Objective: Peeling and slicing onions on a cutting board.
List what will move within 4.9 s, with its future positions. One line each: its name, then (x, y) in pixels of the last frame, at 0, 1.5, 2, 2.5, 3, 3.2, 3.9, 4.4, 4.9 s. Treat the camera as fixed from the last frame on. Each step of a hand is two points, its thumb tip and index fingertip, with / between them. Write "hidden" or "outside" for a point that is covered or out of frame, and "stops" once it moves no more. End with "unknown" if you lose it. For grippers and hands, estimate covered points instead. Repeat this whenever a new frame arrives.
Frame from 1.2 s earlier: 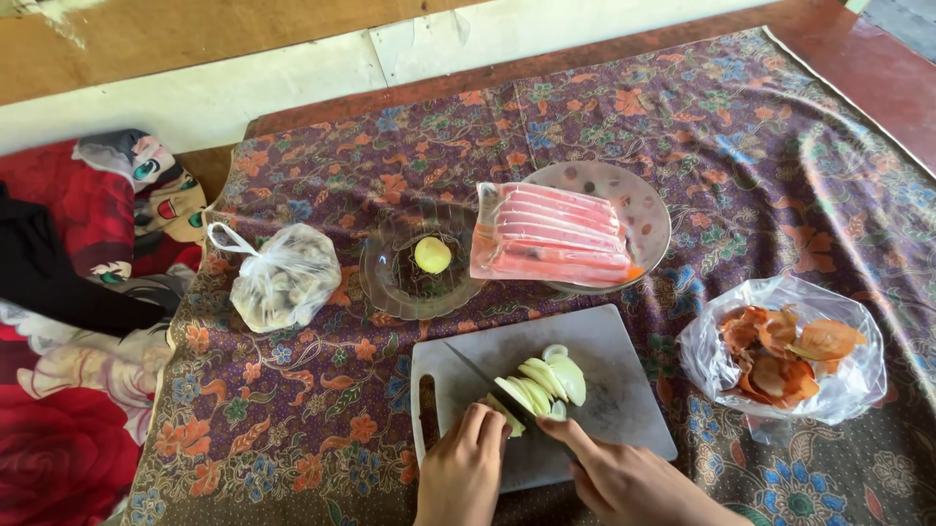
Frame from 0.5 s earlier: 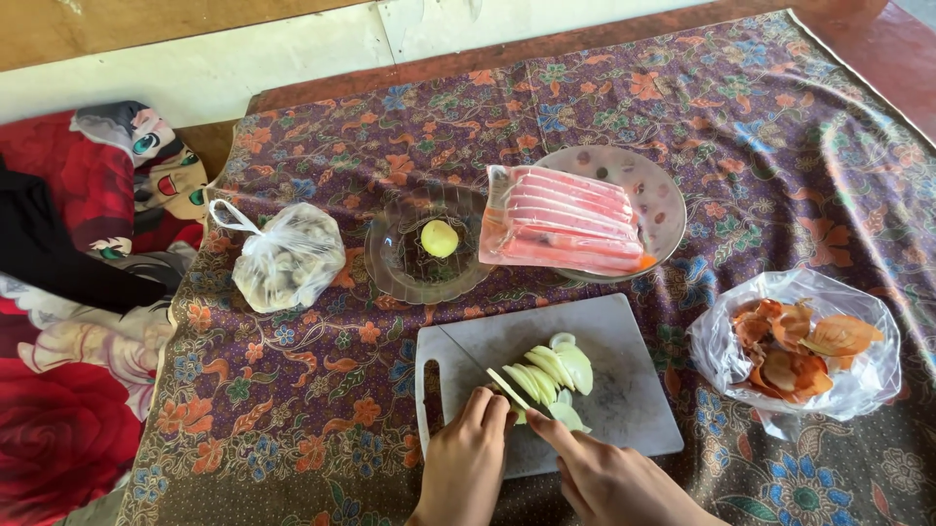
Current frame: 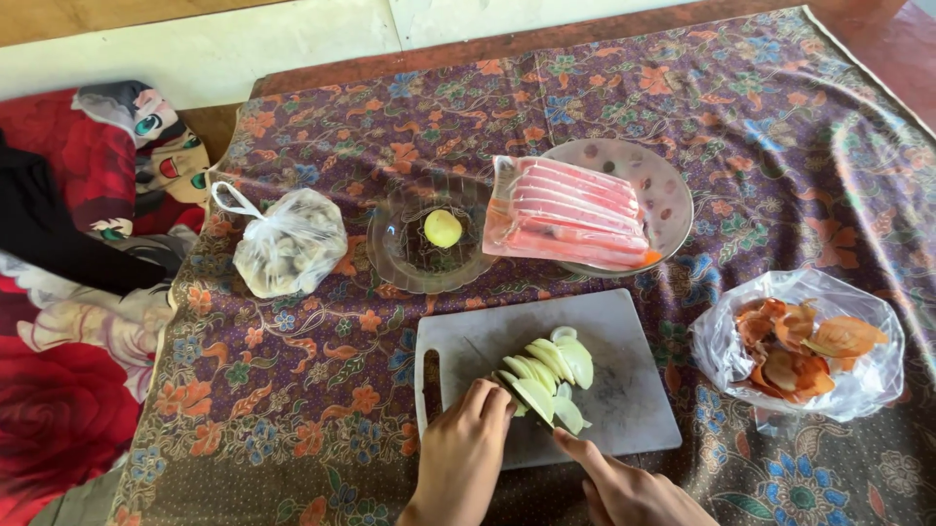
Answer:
kitchen knife: (535, 413) (537, 413) (517, 400) (489, 382) (534, 395) (526, 411) (494, 388) (550, 422) (536, 433)
left hand: (507, 407)/(499, 402) (509, 411)/(496, 405) (506, 410)/(493, 412) (493, 415)/(493, 402) (500, 411)/(491, 407) (497, 412)/(489, 405) (487, 419)/(492, 403) (501, 415)/(491, 406) (491, 420)/(492, 400)
right hand: (589, 486)/(563, 431) (606, 495)/(575, 436) (592, 486)/(549, 426) (553, 472)/(522, 409) (596, 477)/(570, 420) (588, 487)/(556, 426) (556, 473)/(524, 412) (612, 505)/(586, 458) (583, 504)/(560, 448)

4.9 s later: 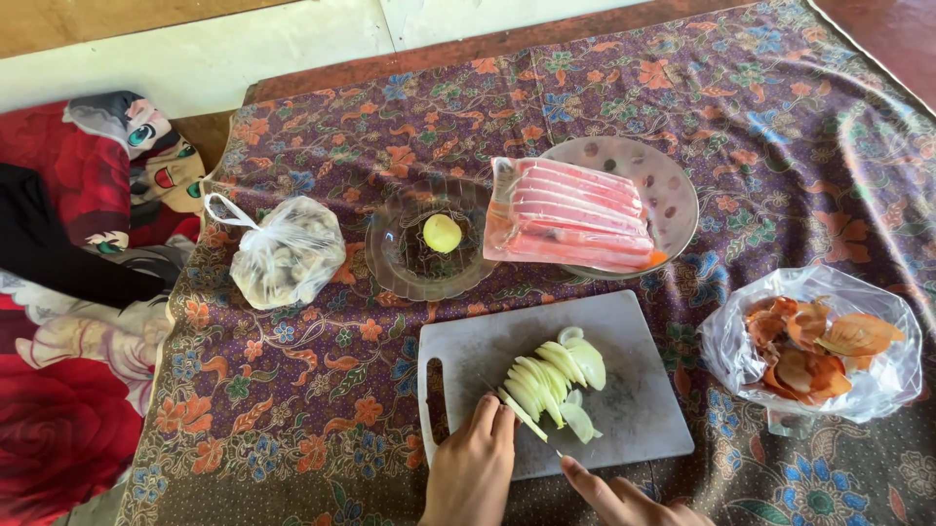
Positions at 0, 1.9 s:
kitchen knife: (544, 441) (622, 448)
peeled onion half: (513, 411) (526, 393)
left hand: (498, 430)/(498, 409) (468, 400)/(484, 352)
right hand: (594, 514)/(569, 456) (717, 500)/(696, 451)

